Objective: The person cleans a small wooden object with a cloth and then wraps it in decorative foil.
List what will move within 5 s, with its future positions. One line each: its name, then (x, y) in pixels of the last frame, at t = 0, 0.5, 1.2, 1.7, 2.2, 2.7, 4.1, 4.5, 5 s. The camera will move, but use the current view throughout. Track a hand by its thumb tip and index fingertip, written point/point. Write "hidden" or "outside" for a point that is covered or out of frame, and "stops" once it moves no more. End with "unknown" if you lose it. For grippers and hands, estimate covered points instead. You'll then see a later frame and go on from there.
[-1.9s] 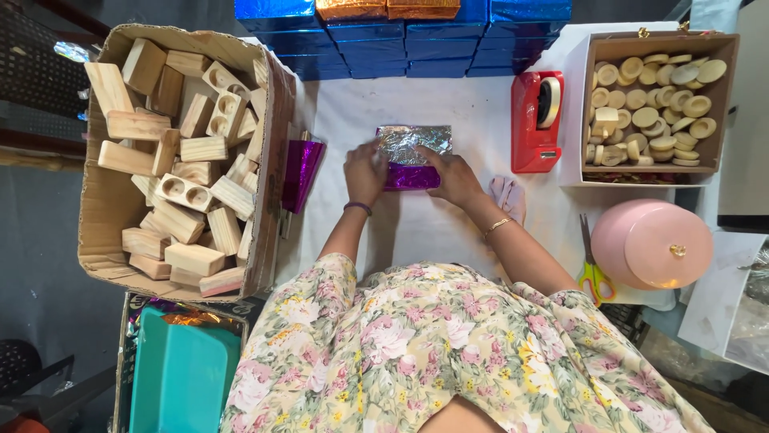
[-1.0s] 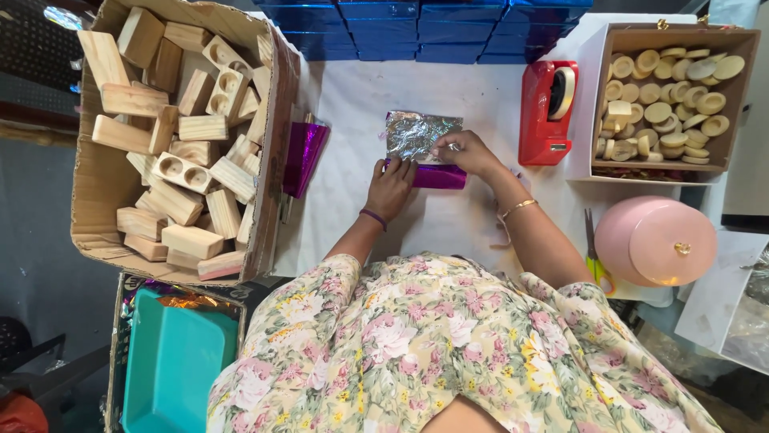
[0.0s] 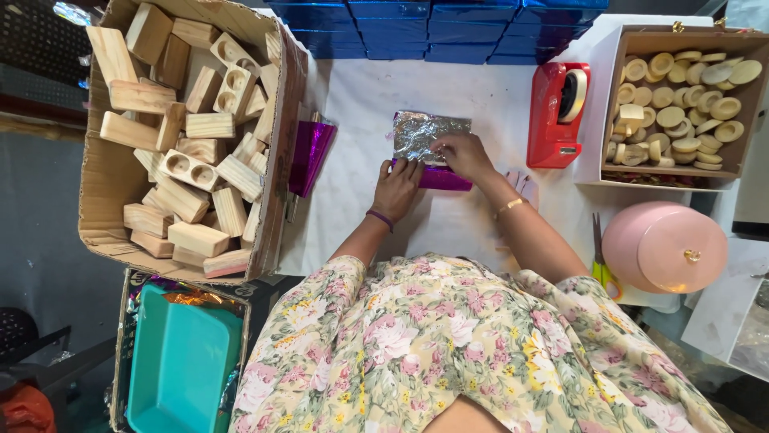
wooden block in purple foil: (433, 166) (434, 162) (433, 166) (436, 169) (436, 172) (428, 169) (438, 146) stops
left hand: (412, 181)/(419, 161) (420, 180)/(422, 157) (409, 139)/(412, 109) (403, 176)/(408, 172) (406, 185)/(413, 172) (416, 189)/(417, 183) (416, 162)/(421, 149) (417, 163)/(420, 148) (416, 160)/(421, 141)
right hand: (445, 155)/(435, 148) (462, 159)/(449, 146) (453, 142)/(451, 137) (463, 181)/(460, 177) (457, 194)/(458, 180) (440, 183)/(435, 174) (445, 155)/(452, 134) (581, 135)/(584, 129) (575, 140)/(581, 140)

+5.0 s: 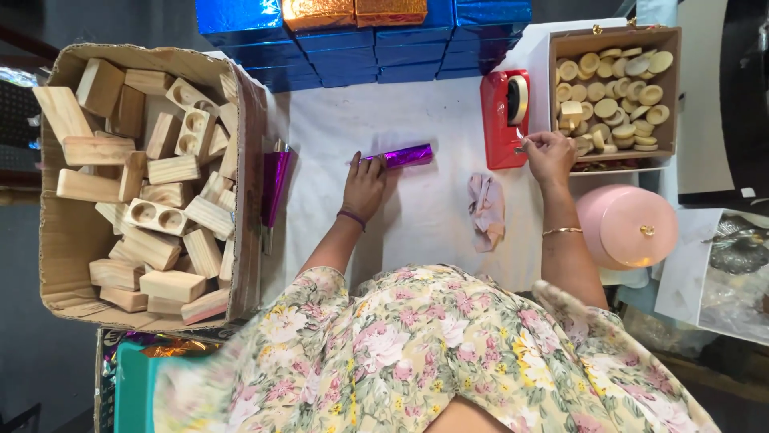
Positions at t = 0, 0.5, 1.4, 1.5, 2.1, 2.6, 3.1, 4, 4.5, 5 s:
wooden block in purple foil: (398, 158) (399, 158) (400, 159) (400, 158) (390, 162) (389, 162) (393, 161) (399, 159) (392, 139) (403, 149)
left hand: (380, 176)/(383, 158) (379, 176)/(383, 160) (380, 179)/(385, 160) (381, 180)/(384, 162) (383, 180)/(384, 163) (382, 181)/(385, 162) (383, 179)/(385, 161) (391, 177)/(384, 151) (382, 159)/(374, 144) (396, 170)/(385, 146)
right hand: (523, 140)/(528, 140) (523, 151)/(541, 136) (478, 178)/(477, 172) (448, 173)/(449, 167) (401, 154)/(401, 149) (401, 156)/(398, 155) (401, 154)/(414, 153) (418, 160)/(430, 171) (644, 393)/(585, 369) (683, 352)/(578, 287)

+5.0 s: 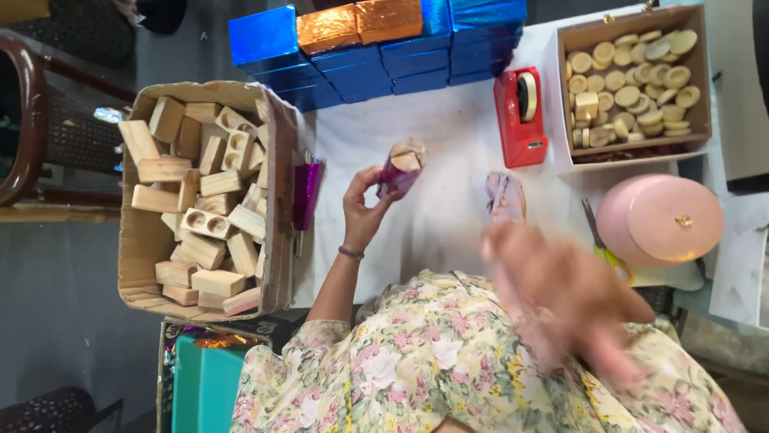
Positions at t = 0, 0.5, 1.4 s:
wooden block in purple foil: (401, 170) (415, 184) (402, 198)
left hand: (395, 190)/(383, 169) (409, 214)/(393, 180) (397, 203)/(385, 183)
right hand: (632, 388)/(528, 316) (422, 197)/(442, 171) (423, 201)/(421, 178)

